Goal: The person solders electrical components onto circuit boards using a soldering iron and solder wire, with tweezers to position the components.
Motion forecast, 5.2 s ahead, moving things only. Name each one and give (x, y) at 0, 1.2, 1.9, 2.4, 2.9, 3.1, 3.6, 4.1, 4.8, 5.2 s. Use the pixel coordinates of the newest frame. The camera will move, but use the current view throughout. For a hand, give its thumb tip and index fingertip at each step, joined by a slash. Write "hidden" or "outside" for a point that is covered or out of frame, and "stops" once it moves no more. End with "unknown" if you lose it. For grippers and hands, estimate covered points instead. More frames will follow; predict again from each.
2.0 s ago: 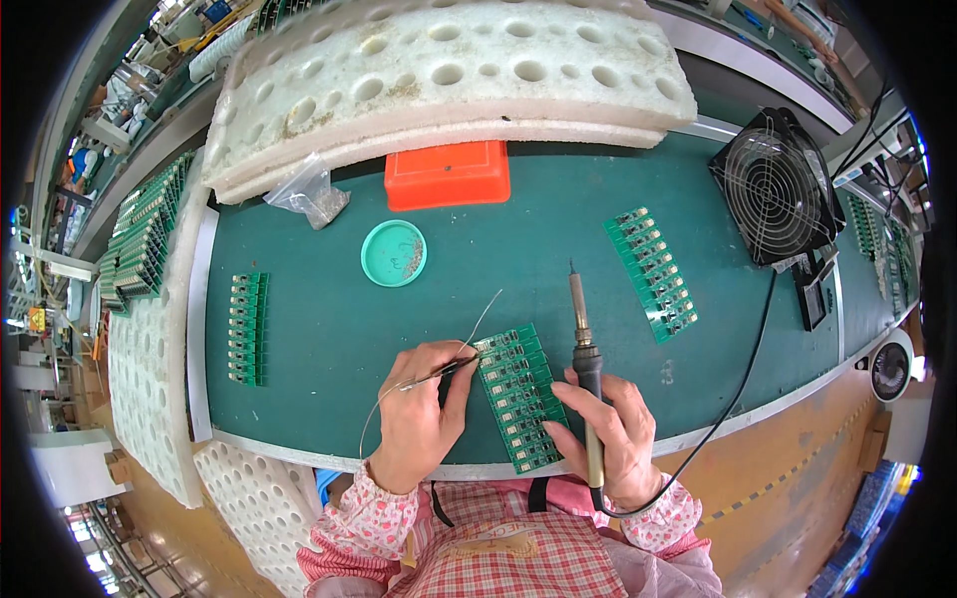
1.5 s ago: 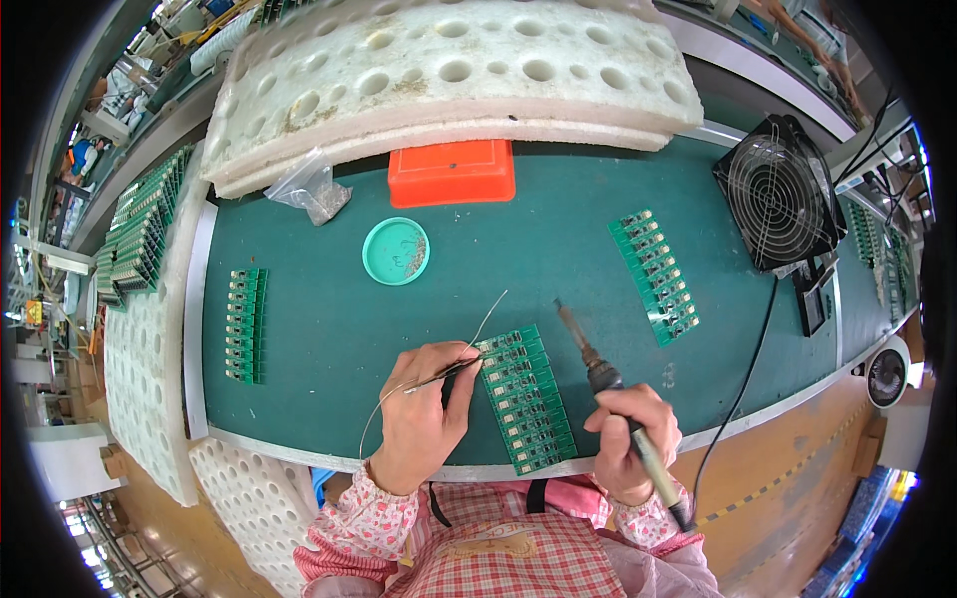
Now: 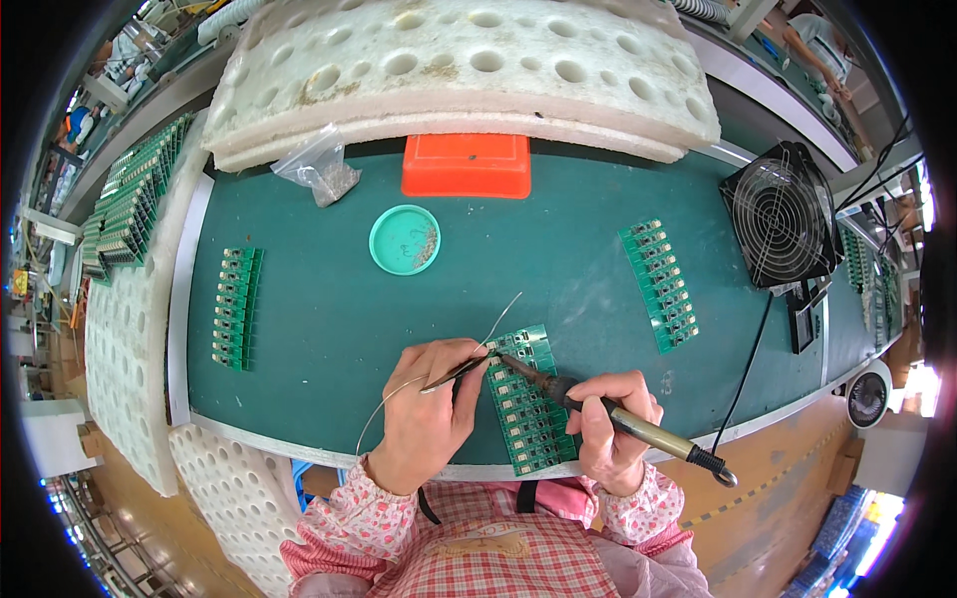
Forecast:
soldering iron: (598, 408) (593, 401) (565, 363) (566, 364) (563, 365) (566, 365) (612, 403) stops
black metal tweezers: (455, 374) (449, 370) (399, 363) (399, 362) (397, 364) (399, 364) (448, 381) stops
solder wire: (434, 372) (426, 375) (377, 370) (377, 370) (376, 371) (378, 371) (429, 383) stops
left hand: (476, 366)/(478, 351) (466, 363)/(464, 350) (419, 360)/(418, 349) (418, 359)/(419, 349) (417, 360)/(419, 353) (417, 359)/(420, 350) (473, 372)/(478, 363) (474, 374)/(476, 358) unknown
right hand: (576, 396)/(578, 390) (564, 407)/(576, 381) (535, 397)/(548, 344) (535, 397)/(548, 346) (532, 398)/(548, 345) (534, 397)/(551, 345) (576, 394)/(595, 379) (576, 396)/(594, 382) (607, 418)/(617, 397) (596, 412)/(608, 392)

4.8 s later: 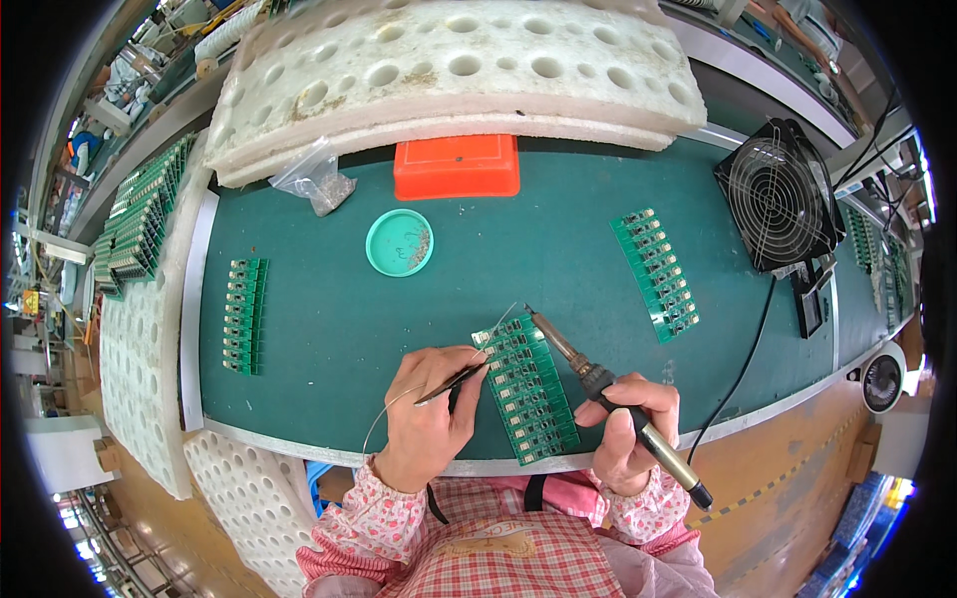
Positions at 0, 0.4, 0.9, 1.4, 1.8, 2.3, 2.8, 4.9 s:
soldering iron: (618, 401) (613, 398) (606, 412) (594, 417) (576, 433) (612, 425) (613, 420) (617, 418)
black metal tweezers: (450, 383) (451, 383) (452, 384) (455, 382) (457, 381) (456, 381) (413, 371) (444, 395)
solder wire: (432, 381) (433, 380) (433, 382) (434, 382) (435, 381) (435, 382) (400, 376) (430, 395)
right hand: (603, 409)/(612, 388) (592, 404)/(603, 383) (585, 407)/(590, 397) (558, 406)/(563, 399) (542, 419)/(545, 410) (582, 414)/(591, 409) (587, 409)/(594, 402) (594, 410)/(601, 402)

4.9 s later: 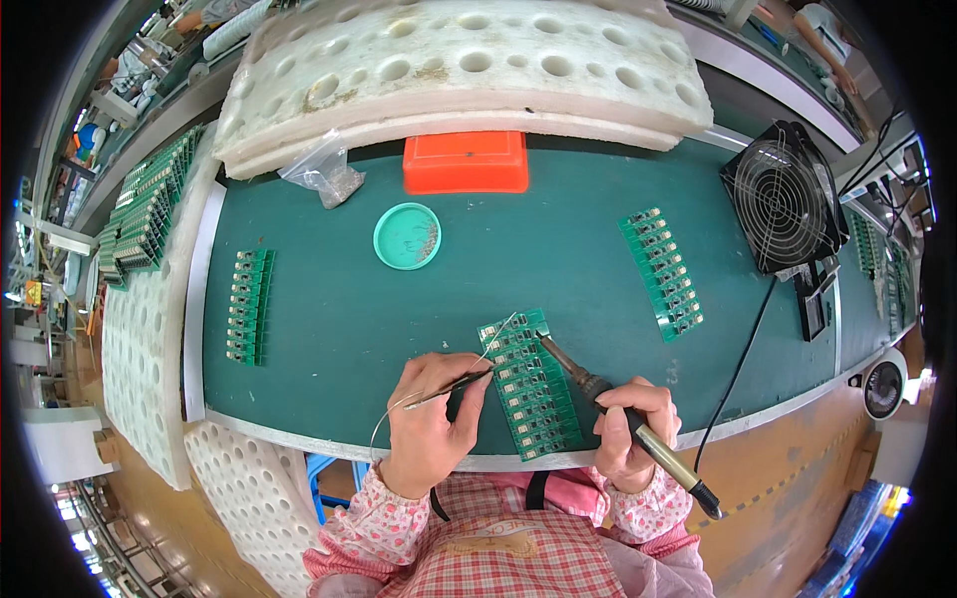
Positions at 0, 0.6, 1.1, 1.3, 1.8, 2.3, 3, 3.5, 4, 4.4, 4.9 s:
soldering iron: (622, 414) (625, 415) (630, 413) (629, 411) (621, 407) (611, 421) (596, 435) (606, 436) (575, 379) (568, 356) (588, 359)
black metal tweezers: (450, 387) (455, 393) (456, 393) (457, 392) (457, 393) (461, 392) (466, 393) (465, 392) (461, 389) (388, 356) (401, 355)
solder wire: (435, 387) (445, 388) (444, 388) (445, 387) (445, 388) (445, 389) (445, 390) (446, 389) (442, 388) (373, 364) (383, 364)
wide green circuit board panel: (531, 384) (531, 384) (531, 384) (531, 384) (531, 384) (531, 384) (531, 384) (531, 384) (527, 381) (527, 362) (527, 362)
left hand: (477, 380)/(478, 367) (481, 379)/(484, 366) (484, 379)/(485, 363) (482, 378)/(486, 365) (482, 379)/(487, 366) (483, 378)/(487, 364) (487, 379)/(491, 364) (486, 379)/(490, 365) (484, 380)/(484, 365) (413, 350)/(412, 341) (427, 354)/(425, 343)
right hand: (600, 405)/(606, 398) (608, 408)/(611, 396) (614, 415)/(619, 399) (617, 420)/(621, 402) (619, 420)/(618, 398) (582, 411)/(586, 404) (562, 425)/(572, 418) (575, 423)/(583, 416) (544, 418)/(562, 365) (538, 391)/(555, 331) (546, 391)/(577, 330)

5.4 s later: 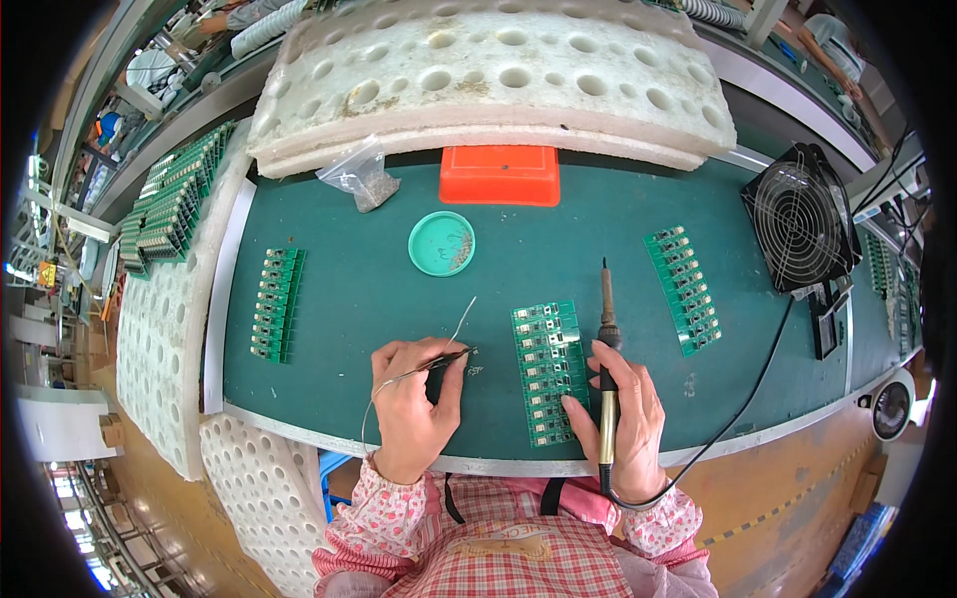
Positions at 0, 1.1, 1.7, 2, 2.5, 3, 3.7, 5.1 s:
soldering iron: (609, 374) (614, 376) (635, 411) (634, 411) (641, 417) (641, 414) (639, 427) (608, 405)
black metal tweezers: (434, 363) (436, 366) (478, 380) (481, 383) (484, 384) stops
solder wire: (414, 369) (416, 372) (455, 381) stops
left hand: (455, 359)/(456, 354) (459, 363)/(460, 353) (504, 376)/(507, 362) (506, 376)/(510, 362) stops
right hand: (569, 402)/(600, 344) (574, 398)/(605, 345) (606, 411)/(621, 389) (605, 412)/(619, 390) (611, 415)/(626, 394) (634, 425)/(625, 404) (621, 420)/(619, 412) (579, 420)/(590, 387)

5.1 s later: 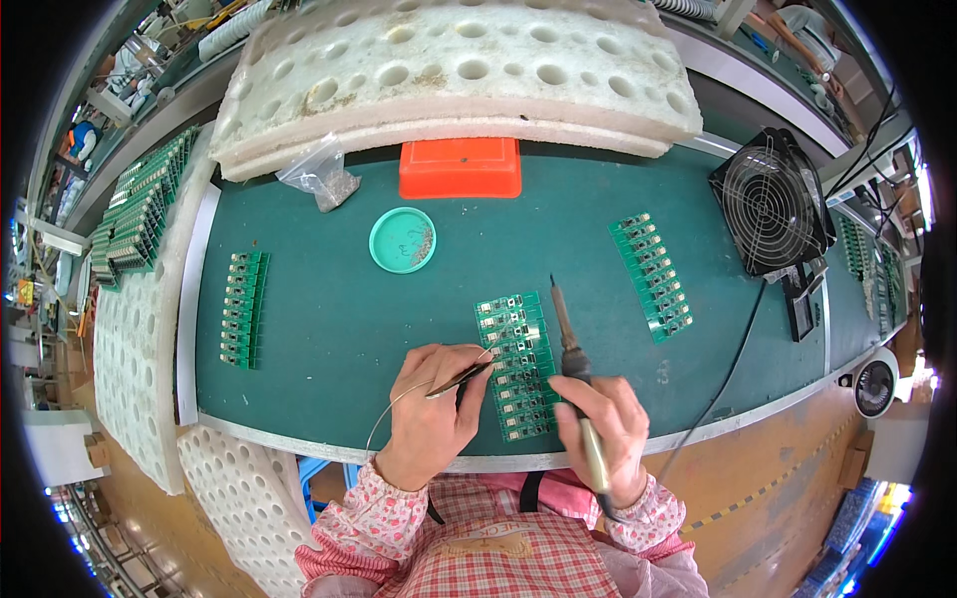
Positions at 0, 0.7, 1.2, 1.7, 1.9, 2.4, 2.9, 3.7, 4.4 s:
soldering iron: (580, 396) (580, 369) (585, 371) (586, 372) (588, 375) (593, 380) (599, 386) (598, 389) (602, 417)
black metal tweezers: (459, 378) (384, 364) (403, 365) (401, 365) (401, 365) (401, 364) (429, 386) (445, 395) (447, 395)
solder wire: (429, 381) (366, 370) (378, 377) (377, 376) (378, 376) (377, 375) (410, 391) (424, 395) (426, 395)
left hand: (480, 370)/(485, 356) (414, 361)/(409, 351) (425, 362)/(423, 350) (422, 363)/(420, 352) (423, 361)/(421, 349) (423, 359)/(421, 351) (456, 377)/(458, 368) (469, 382)/(473, 370) (472, 383)/(472, 369)
right hand: (552, 413)/(559, 379) (547, 395)/(568, 346) stops

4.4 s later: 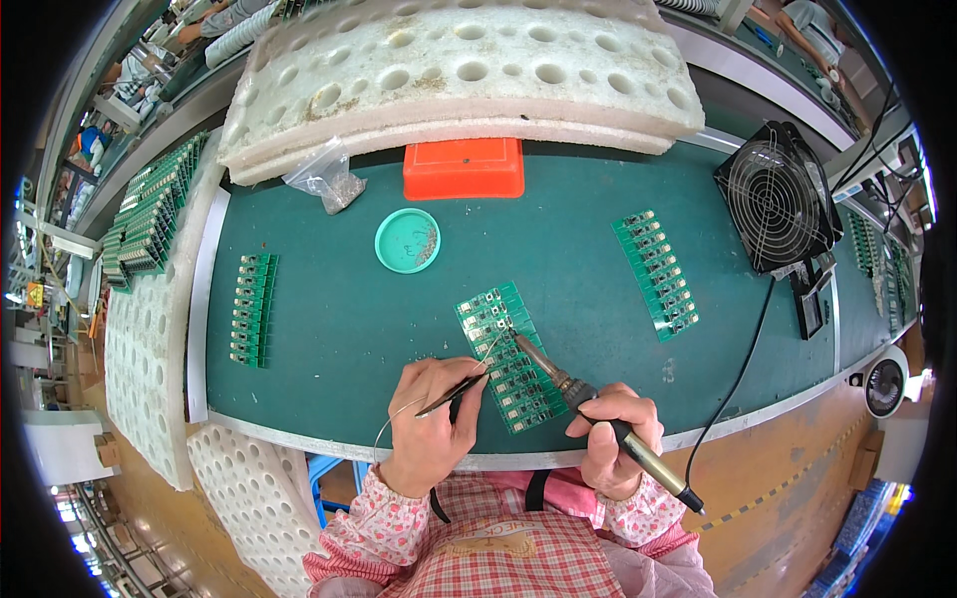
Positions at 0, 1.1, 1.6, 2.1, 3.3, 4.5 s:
soldering iron: (604, 416) (596, 427) (587, 430) (616, 429) (614, 417) (616, 418)
black metal tweezers: (452, 393) (457, 394) (460, 395) (458, 395) (393, 380) (393, 381)
solder wire: (431, 393) (431, 396) (432, 396) (433, 396) (375, 389) (377, 389)
left hand: (477, 381)/(476, 368) (476, 381)/(479, 369) (478, 381)/(480, 368) (478, 381)/(479, 370) (416, 373)/(415, 364) (418, 372)/(416, 361)
right hand: (586, 424)/(589, 404) (567, 418)/(568, 412) (558, 422)/(558, 415) (589, 423)/(592, 415) (613, 415)/(606, 405) (601, 416)/(600, 409)

